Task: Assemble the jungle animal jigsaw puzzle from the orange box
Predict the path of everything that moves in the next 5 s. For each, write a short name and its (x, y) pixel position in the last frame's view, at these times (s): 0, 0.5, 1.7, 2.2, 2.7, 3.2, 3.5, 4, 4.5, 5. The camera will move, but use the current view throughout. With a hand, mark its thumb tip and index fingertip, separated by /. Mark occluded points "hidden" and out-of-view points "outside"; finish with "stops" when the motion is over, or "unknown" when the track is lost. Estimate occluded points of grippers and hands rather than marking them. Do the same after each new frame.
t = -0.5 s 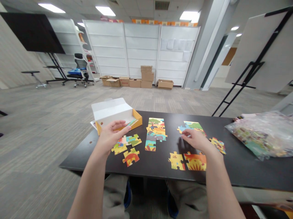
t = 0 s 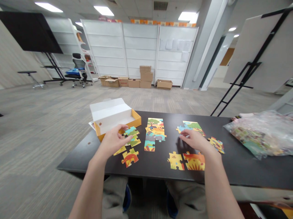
teal and green puzzle piece: (131, 132) (143, 137) (162, 144) stops
green puzzle piece: (135, 141) (135, 141) (135, 141) (135, 141) (135, 141) (135, 141) (135, 141) (133, 140) (156, 137) (174, 143)
left hand: (133, 137)/(128, 130) (141, 142)/(140, 130) (145, 143)/(150, 140) (155, 150)/(156, 143) (160, 153)/(159, 146) (158, 148)/(159, 145) (135, 142)/(136, 134) (134, 146)/(134, 133) (152, 143)/(157, 128) (164, 153)/(166, 148)
right hand: (181, 135)/(180, 136) (179, 133)/(177, 134) (166, 139)/(166, 139) (164, 141)/(163, 141) (165, 144)/(164, 142) (166, 144)/(164, 143) (169, 138)/(167, 138) (170, 135)/(169, 136) (167, 133)/(166, 133) (172, 140)/(171, 138)

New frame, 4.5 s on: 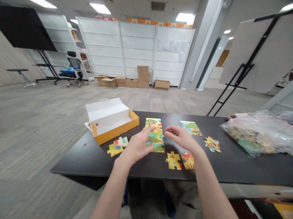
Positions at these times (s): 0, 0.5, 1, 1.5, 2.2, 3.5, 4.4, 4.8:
green puzzle piece: (155, 137) (171, 144) (173, 142) (170, 147) (170, 146) hidden hidden (168, 147)
yellow puzzle piece with red grass: (174, 161) (174, 161) (179, 163) (181, 161) (181, 161) (181, 161) (185, 149) (180, 133)
left hand: (150, 144)/(155, 128) (163, 153)/(164, 148) (177, 172)/(175, 163) (156, 145)/(158, 142) (167, 152)/(164, 150) (186, 162)/(185, 152) (180, 151)/(184, 143) (149, 137)/(151, 133)
right hand: (165, 133)/(164, 133) (170, 139)/(169, 138) (175, 139)/(172, 137) (172, 143)/(170, 142) (175, 148)/(175, 144) (189, 143)/(187, 143) (185, 145)/(184, 143) (183, 131)/(182, 129)

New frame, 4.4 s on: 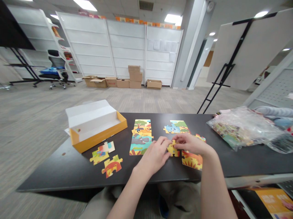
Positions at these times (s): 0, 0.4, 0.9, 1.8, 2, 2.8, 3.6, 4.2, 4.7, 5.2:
yellow puzzle piece with red grass: (173, 149) (168, 134) (167, 131) (175, 143) (174, 145) (174, 146) (174, 143) (170, 132) stops
yellow zebra puzzle piece: hidden (139, 130) (136, 131) (139, 129) (145, 131) (158, 129) (159, 131) (160, 132) (160, 132) (158, 138)
left hand: (168, 152)/(172, 143) (137, 139)/(139, 135) (134, 135)/(133, 130) (141, 136)/(139, 124) (148, 136)/(148, 125) (155, 131)/(158, 123) (157, 133)/(160, 126) (158, 136)/(162, 128) (157, 136)/(161, 126) (156, 141)/(156, 136)
right hand: (173, 146)/(172, 143) (171, 132)/(170, 129) (170, 128)/(171, 125) (176, 138)/(174, 136) (175, 140)/(174, 141) (174, 141)/(173, 141) (175, 137)/(173, 137) (176, 129)/(173, 127) stops

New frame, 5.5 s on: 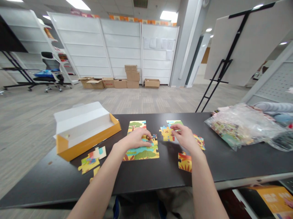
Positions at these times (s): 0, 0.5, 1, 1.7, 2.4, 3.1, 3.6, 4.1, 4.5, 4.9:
yellow puzzle piece with red grass: (168, 134) (163, 138) (161, 138) (161, 140) stops
yellow zebra puzzle piece: (153, 139) (151, 141) (148, 141) (146, 143) hidden hidden hidden (149, 142) (156, 143) (156, 143)
assembled jungle puzzle section: (136, 149) (136, 149) (136, 149) (136, 149) (136, 149) (136, 149) (136, 149) (136, 149) (136, 149) (137, 143)
left hand: (152, 145)/(152, 140) (152, 144)/(151, 141) (152, 143)/(150, 141) (156, 143)/(157, 142) (155, 139)/(155, 142) (155, 139)/(155, 143) (158, 143)/(155, 143) (158, 144)/(155, 144) (149, 143)/(149, 135) (132, 151)/(134, 136)
right hand: (173, 131)/(170, 129) (167, 134)/(164, 133) (166, 134)/(162, 133) (167, 137)/(166, 134) (170, 139)/(168, 136) (170, 146)/(171, 147) (168, 145)/(167, 144) (169, 146)/(168, 146) (173, 147)/(172, 146) (168, 147)/(167, 146)

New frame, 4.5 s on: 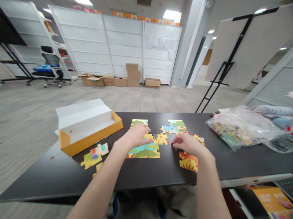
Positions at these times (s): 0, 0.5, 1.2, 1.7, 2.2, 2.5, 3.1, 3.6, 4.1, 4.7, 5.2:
yellow puzzle piece with red grass: (162, 139) (162, 139) (168, 144) (171, 143) (169, 140) (168, 139) (168, 139) (168, 139) (168, 139) stops
assembled jungle puzzle section: (138, 147) (140, 141) (145, 145) (148, 144) (148, 141) (147, 140) (147, 140) (147, 139) (147, 140) (146, 138) (144, 135)
left hand: (151, 142)/(150, 133) (134, 149)/(136, 134) (138, 157)/(139, 140) (142, 153)/(142, 140) (142, 149)/(142, 136) (141, 147)/(142, 135) (141, 149)/(141, 135) (140, 155)/(142, 134) (141, 156)/(142, 134) (140, 152)/(141, 133) (145, 150)/(144, 134)
right hand: (174, 146)/(173, 145) (170, 145)/(169, 144) (175, 149)/(177, 150) (177, 146)/(177, 146) (175, 147)/(173, 142) (175, 146)/(173, 142) (175, 145)/(173, 142) (172, 143)/(171, 137) (172, 143)/(171, 137) (170, 140)/(168, 133) (166, 137)/(167, 133)

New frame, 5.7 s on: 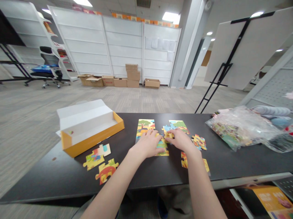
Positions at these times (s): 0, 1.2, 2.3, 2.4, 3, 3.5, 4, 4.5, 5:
cream, teal and red puzzle piece: (103, 150) (103, 150) (103, 150) (103, 150) (106, 150) (134, 134) (159, 130) (154, 134) (143, 125)
assembled jungle puzzle section: (146, 132) (144, 132) (140, 132) (142, 141) stops
left hand: (166, 151)/(163, 138) (170, 145)/(166, 136) (164, 149)/(161, 135) (160, 146)/(157, 129) (103, 158)/(111, 143) (142, 140)/(143, 131) (153, 129)/(153, 133) (154, 132)/(155, 131) (141, 124)/(144, 122)
right hand: (166, 138)/(167, 134) (168, 137)/(167, 135) (163, 137)/(164, 133) (163, 137)/(165, 132) (165, 136)/(166, 133) (157, 139)/(156, 131) (159, 135)/(158, 134) (162, 144)/(159, 135) (168, 137)/(165, 133)

